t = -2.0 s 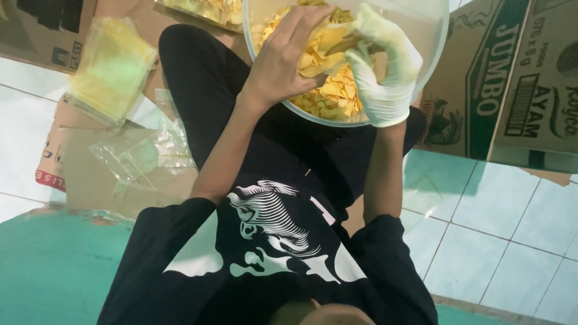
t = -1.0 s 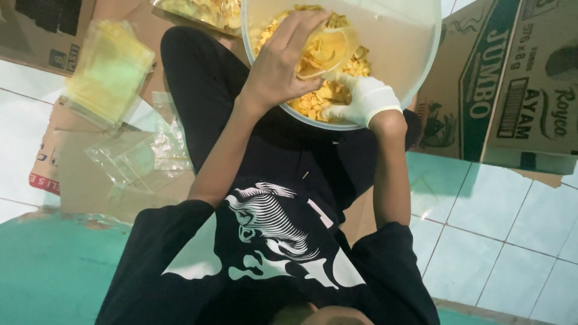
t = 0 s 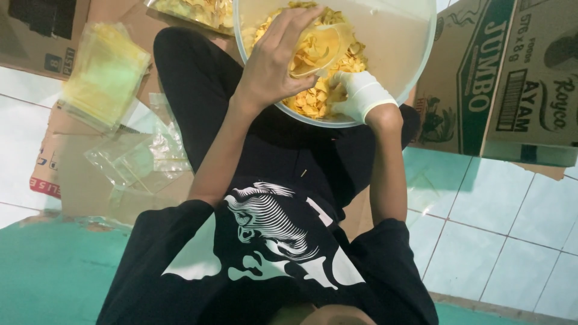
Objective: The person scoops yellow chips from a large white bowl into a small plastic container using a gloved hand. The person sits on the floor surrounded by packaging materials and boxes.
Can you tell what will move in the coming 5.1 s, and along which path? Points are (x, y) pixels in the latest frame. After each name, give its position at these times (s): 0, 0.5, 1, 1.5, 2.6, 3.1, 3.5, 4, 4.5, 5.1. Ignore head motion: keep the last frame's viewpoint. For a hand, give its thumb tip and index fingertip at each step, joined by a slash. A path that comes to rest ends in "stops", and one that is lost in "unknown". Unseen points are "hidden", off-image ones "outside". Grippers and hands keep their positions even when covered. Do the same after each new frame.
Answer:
left hand: (322, 69)/(318, 13) (320, 71)/(318, 12) (321, 69)/(316, 13) (325, 73)/(325, 12) (326, 76)/(328, 15) (328, 78)/(325, 20) stops
right hand: (334, 107)/(332, 91) (342, 87)/(329, 70) (333, 85)/(334, 75) (345, 66)/(354, 54) (375, 49)/(377, 46) (322, 95)/(331, 84) (323, 114)/(319, 85) (326, 105)/(324, 85) (338, 79)/(341, 60) (348, 73)/(345, 59)

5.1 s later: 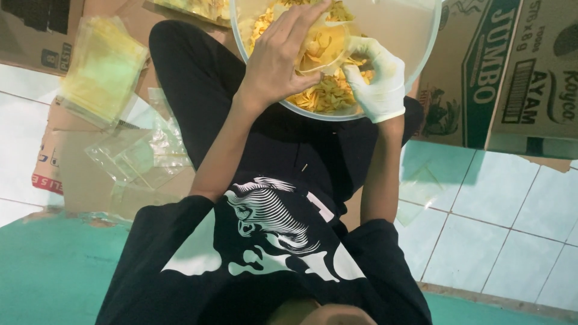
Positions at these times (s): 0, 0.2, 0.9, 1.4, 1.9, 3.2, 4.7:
right hand: (349, 64)/(346, 50) (345, 61)/(349, 48) (368, 47)/(382, 37) (376, 43)/(385, 26) (323, 99)/(324, 78) (318, 106)/(317, 87) (347, 56)/(355, 37)

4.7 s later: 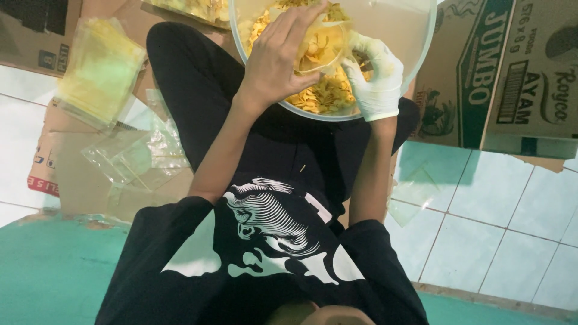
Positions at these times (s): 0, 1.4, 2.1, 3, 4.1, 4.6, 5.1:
right hand: (344, 58)/(352, 39) (351, 55)/(357, 37) (358, 53)/(367, 38) (371, 18)/(367, 4) (332, 75)/(329, 65) (344, 69)/(339, 57) (344, 62)/(347, 46)

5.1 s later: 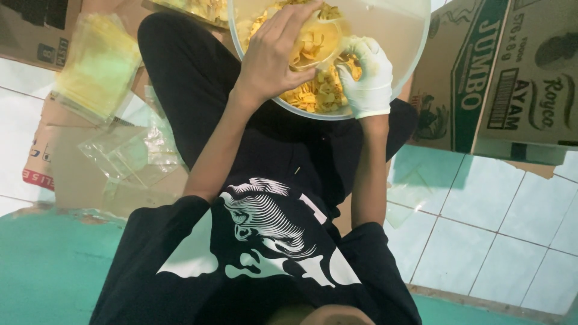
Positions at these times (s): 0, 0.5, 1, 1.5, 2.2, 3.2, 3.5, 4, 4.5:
right hand: (343, 62)/(346, 46) (339, 61)/(337, 49) (338, 62)/(339, 40) (338, 63)/(343, 46) (349, 60)/(349, 46) (354, 57)/(365, 48) (365, 49)/(382, 46) (344, 45)/(345, 11) (330, 103)/(328, 89)

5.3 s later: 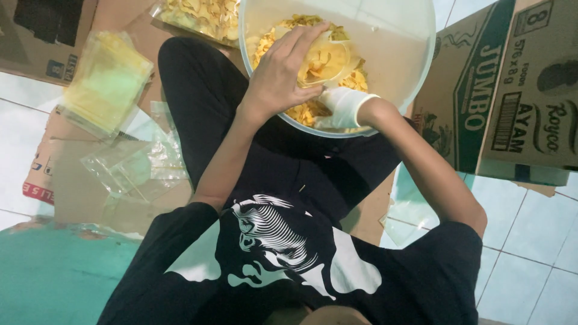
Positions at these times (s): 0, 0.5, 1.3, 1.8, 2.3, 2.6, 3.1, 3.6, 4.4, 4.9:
small clear plastic bag of chips: (325, 62) (323, 64) (319, 64) (320, 65) (318, 65) (318, 64) stops
left hand: (327, 87)/(326, 27) (326, 89)/(324, 30) (321, 87)/(321, 29) (325, 87)/(322, 29) (325, 88)/(320, 30) (323, 88)/(319, 28) stops
right hand: (315, 124)/(314, 106) (336, 105)/(324, 87) (339, 86)/(340, 70) (375, 60)/(386, 48) (367, 41)/(368, 30) (322, 100)/(329, 100) (324, 124)/(323, 101) (323, 122)/(323, 99) (333, 87)/(332, 73) (337, 91)/(332, 82)

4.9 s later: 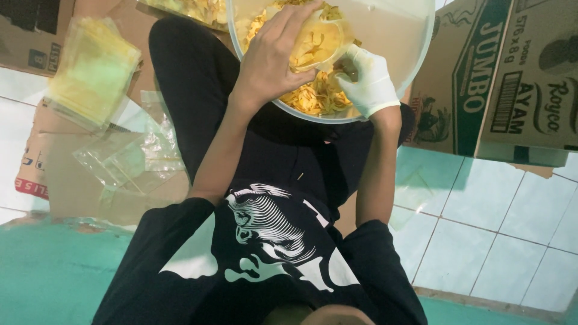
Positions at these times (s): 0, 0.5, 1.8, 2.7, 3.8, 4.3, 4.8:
right hand: (339, 75)/(334, 66) (327, 99)/(317, 84) (323, 110)/(315, 90) (320, 100)/(313, 73) (329, 71)/(338, 52) (327, 68)/(333, 54) (330, 67)/(336, 44)

